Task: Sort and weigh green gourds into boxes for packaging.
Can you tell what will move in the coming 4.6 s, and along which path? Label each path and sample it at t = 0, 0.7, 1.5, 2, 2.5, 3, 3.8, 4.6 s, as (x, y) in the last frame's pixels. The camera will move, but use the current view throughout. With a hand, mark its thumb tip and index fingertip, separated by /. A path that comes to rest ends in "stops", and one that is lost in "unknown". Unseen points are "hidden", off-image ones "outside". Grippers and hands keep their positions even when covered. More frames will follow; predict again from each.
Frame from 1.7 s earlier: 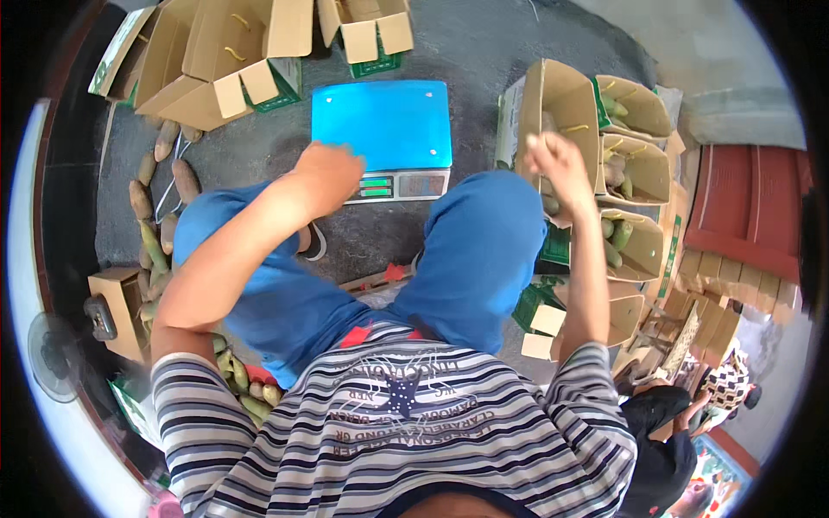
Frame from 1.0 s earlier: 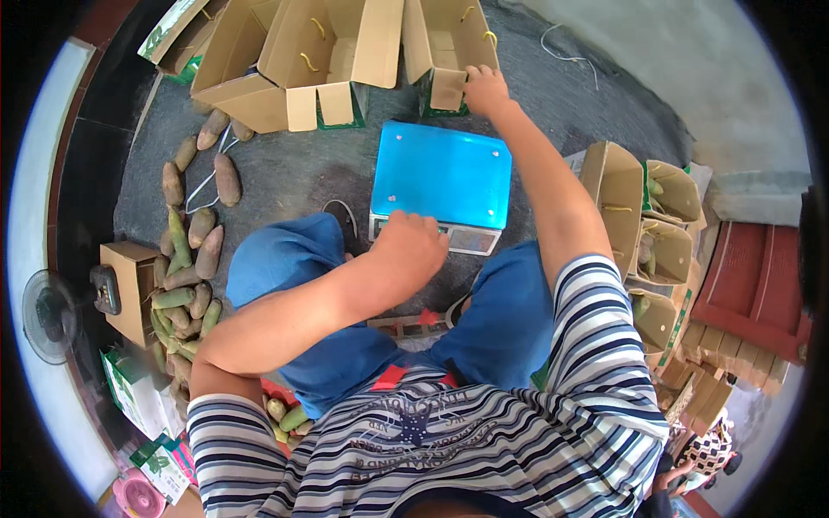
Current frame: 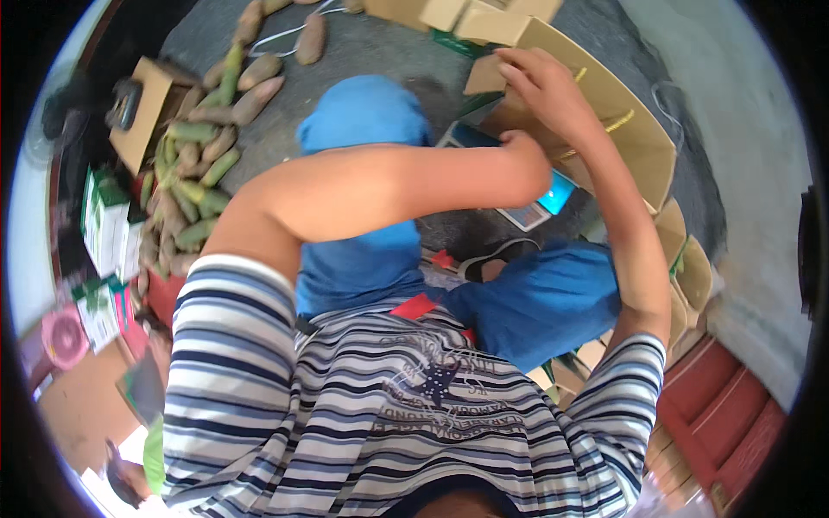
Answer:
cardboard box with yellow handles: (583, 123) (548, 114) (560, 121) stops
long curved green gourd: hidden hidden (204, 284) (206, 282) (276, 156) (314, 134) stops
slender green gourd with tail: hidden hidden hidden (236, 307) (234, 289) (233, 270) (286, 167) (239, 189)
short green gourd: hidden hidden (262, 302) (262, 302) (262, 302) (262, 302) (262, 302) (279, 234)
left hand: (504, 194)/(512, 179) (519, 168)/(521, 156) (226, 223)/(215, 223) (223, 260)/(219, 249) (252, 161)/(251, 151) (242, 275)/(233, 262) (252, 212)/(242, 209) (279, 244)/(273, 227)
right hand: (501, 76)/(501, 60) (568, 171)/(572, 160) (360, 135)/(358, 108) (342, 120)/(335, 107) stops

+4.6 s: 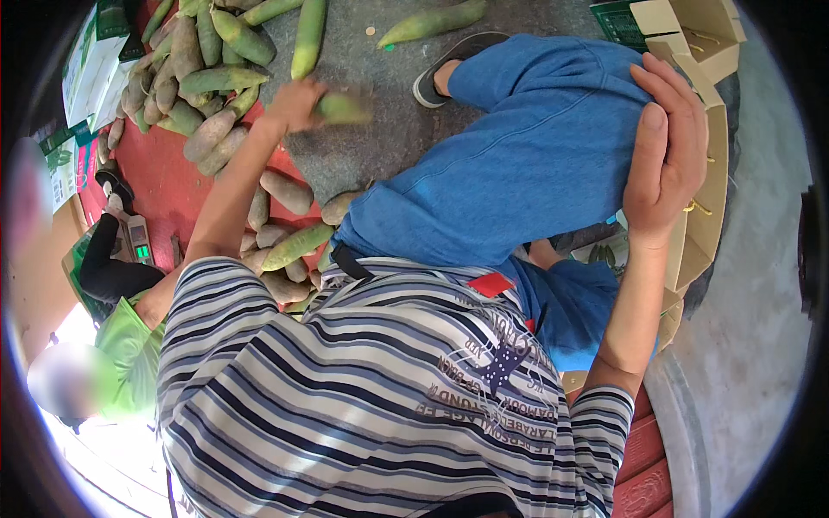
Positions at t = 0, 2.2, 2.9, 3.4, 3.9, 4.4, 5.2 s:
short green gourd: (339, 109) (348, 8) stops
thick brownish-green gourd: hidden (379, 74) (379, 74) (409, 84) (749, 174) hidden hidden
slim brown gourd: (286, 192) (305, 106) (343, 57) stops
mottled brownish-green gourd: (341, 207) (341, 207) (334, 196) hidden hidden hidden (406, 68)
left hand: (320, 117)/(320, 94) (315, 123)/(293, 111) (352, 197)/(344, 184) (394, 97)/(387, 81) (714, 134)/(733, 99) (699, 123)/(711, 102) (366, 102)/(346, 72)
right hand: (655, 106)/(639, 73) (665, 125)/(650, 84) (663, 143)/(662, 115) (665, 170)/(686, 127) (650, 212)/(658, 200) (649, 215)/(657, 198) (654, 223)/(663, 210)

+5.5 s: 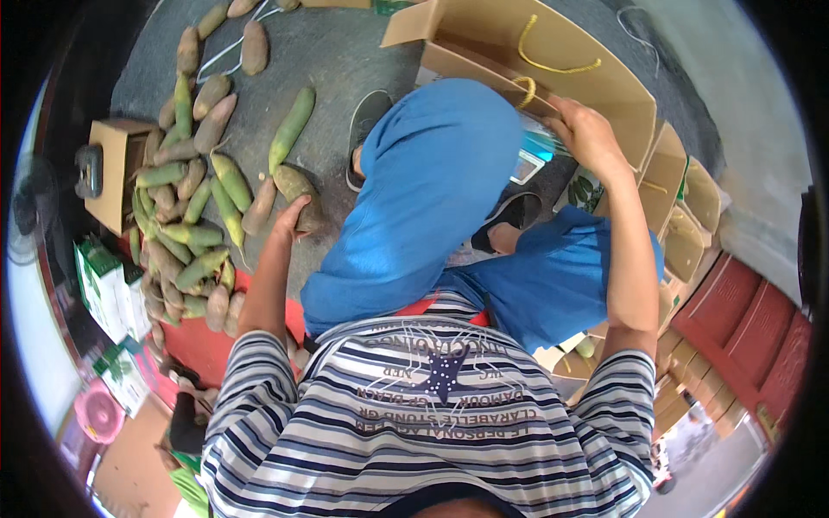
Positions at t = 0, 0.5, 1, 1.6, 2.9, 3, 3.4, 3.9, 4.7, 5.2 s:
long curved green gourd: (293, 127) (293, 127) (293, 127) (293, 127) (293, 127) (293, 127) (301, 116) (312, 130) (515, 31) (514, 60)
slim brown gourd: (259, 205) (259, 205) (259, 205) (259, 205) outside (538, 28) hidden hidden hidden hidden
mottled brownish-green gourd: (298, 194) (432, 33) (554, 79) hidden hidden hidden hidden hidden hidden hidden
left hand: (312, 200)/(304, 201) (380, 85)/(357, 27) (536, 69)/(542, 32) (240, 191)/(222, 192) (489, 31)/outside (507, 23)/outside (297, 134)/(275, 127) (314, 164)/(292, 161) (432, 42)/outside (269, 183)/(254, 183)
right hand: (549, 121)/(549, 99) (539, 122)/(538, 103) (547, 118)/(545, 96) (553, 126)/(550, 108) (546, 127)/(546, 112) stops

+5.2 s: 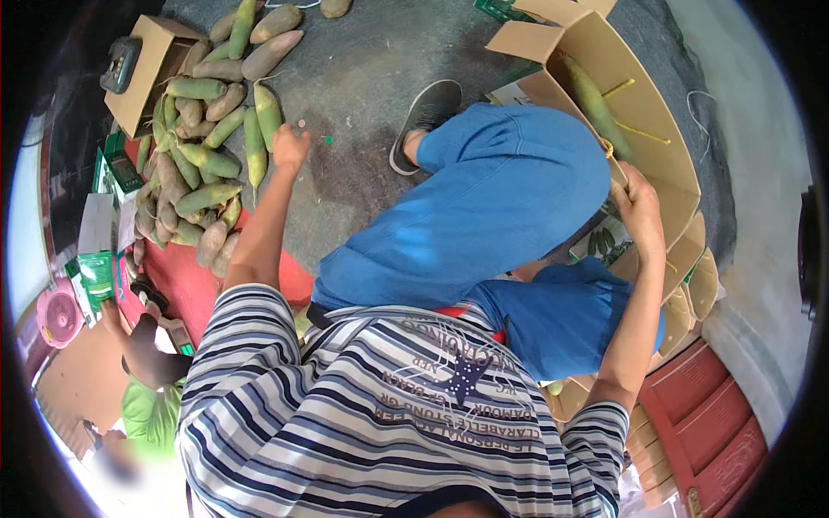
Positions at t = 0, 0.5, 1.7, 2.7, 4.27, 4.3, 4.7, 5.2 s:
cardboard box with yellow handles: (615, 123) (615, 123) (615, 123) (615, 123) (615, 123) (615, 123) (615, 144) (618, 160)
slender green gourd with tail: (255, 148) (255, 148) (247, 145) (386, 35) (614, 136) stops
short green gourd: (268, 114) (270, 114) (393, 110) (393, 110) (620, 82) (626, 90) (618, 132) (618, 132)
left hand: (306, 132)/(290, 127) (284, 137)/(276, 141) (262, 163)/(248, 167) (363, 72)/(367, 70) (648, 110)/(682, 75) (659, 131)/(689, 96) (707, 187)/(725, 160) (621, 134)/(625, 91)
right hand: (608, 182)/(609, 169) (609, 185)/(611, 172) (611, 186)/(612, 167) (602, 180)/(606, 168) (590, 171)/(596, 160) (589, 170)/(596, 159) (611, 168)/(613, 157) (645, 189)/(647, 195)

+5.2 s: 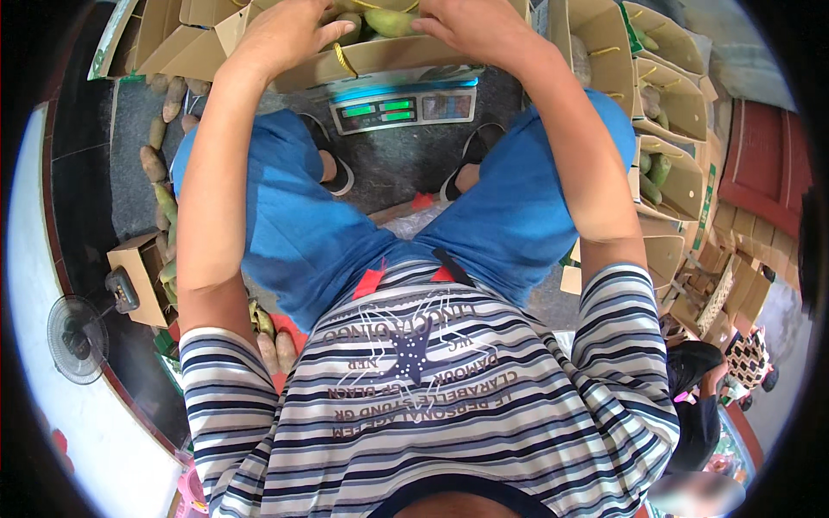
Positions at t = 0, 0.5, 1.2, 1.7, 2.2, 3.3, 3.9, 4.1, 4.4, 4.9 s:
cardboard box with yellow handles: (382, 36) (358, 36) (310, 52) stops
pale green gourd: hidden hidden hidden hidden hidden (340, 360) (245, 335) (226, 301) (204, 317) (204, 317)
tapered brown gourd: hidden hidden hidden hidden hidden hidden (276, 398) (276, 398) (276, 398) (299, 401)
left hand: (348, 26)/(325, 2) (356, 37)/(338, 22) (388, 35)/(376, 23) (394, 6)/outside (185, 79)/(164, 78) (387, 358)/(367, 348) (330, 310)/(316, 298) (312, 303)/(296, 305) (369, 360)/(365, 376) (389, 385)/(371, 380)
right hand: (421, 23)/(443, 21) (424, 49)/(439, 38) (422, 53)/(419, 33) (415, 12)/outside (222, 122)/(216, 111) (203, 192)/(198, 189) (202, 187)/(198, 185) (199, 192)/(196, 191) stops

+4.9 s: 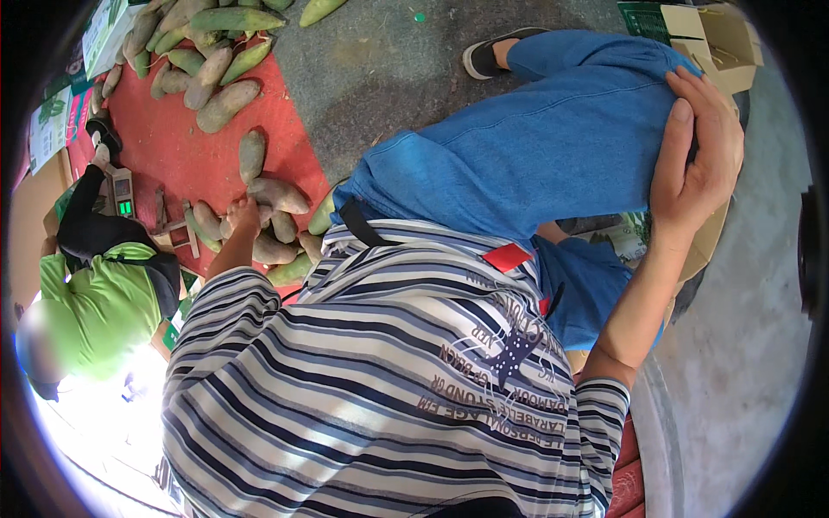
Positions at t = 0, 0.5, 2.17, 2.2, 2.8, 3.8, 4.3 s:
tapered brown gourd: (244, 218) (286, 155) outside stops
plump brown gourd: (278, 196) (278, 196) (294, 202) (295, 202) (401, 27) (401, 27) hidden
short grey-brown gourd: (251, 155) (251, 155) (251, 155) (251, 155) (251, 155) (427, 12) (473, 3)
left hand: (257, 222)/(248, 200) (286, 158)/(277, 141) (290, 208)/(293, 194) (288, 211)/(293, 194) (270, 99)/(256, 79) (360, 79)/(344, 75) (345, 183)/(329, 177)

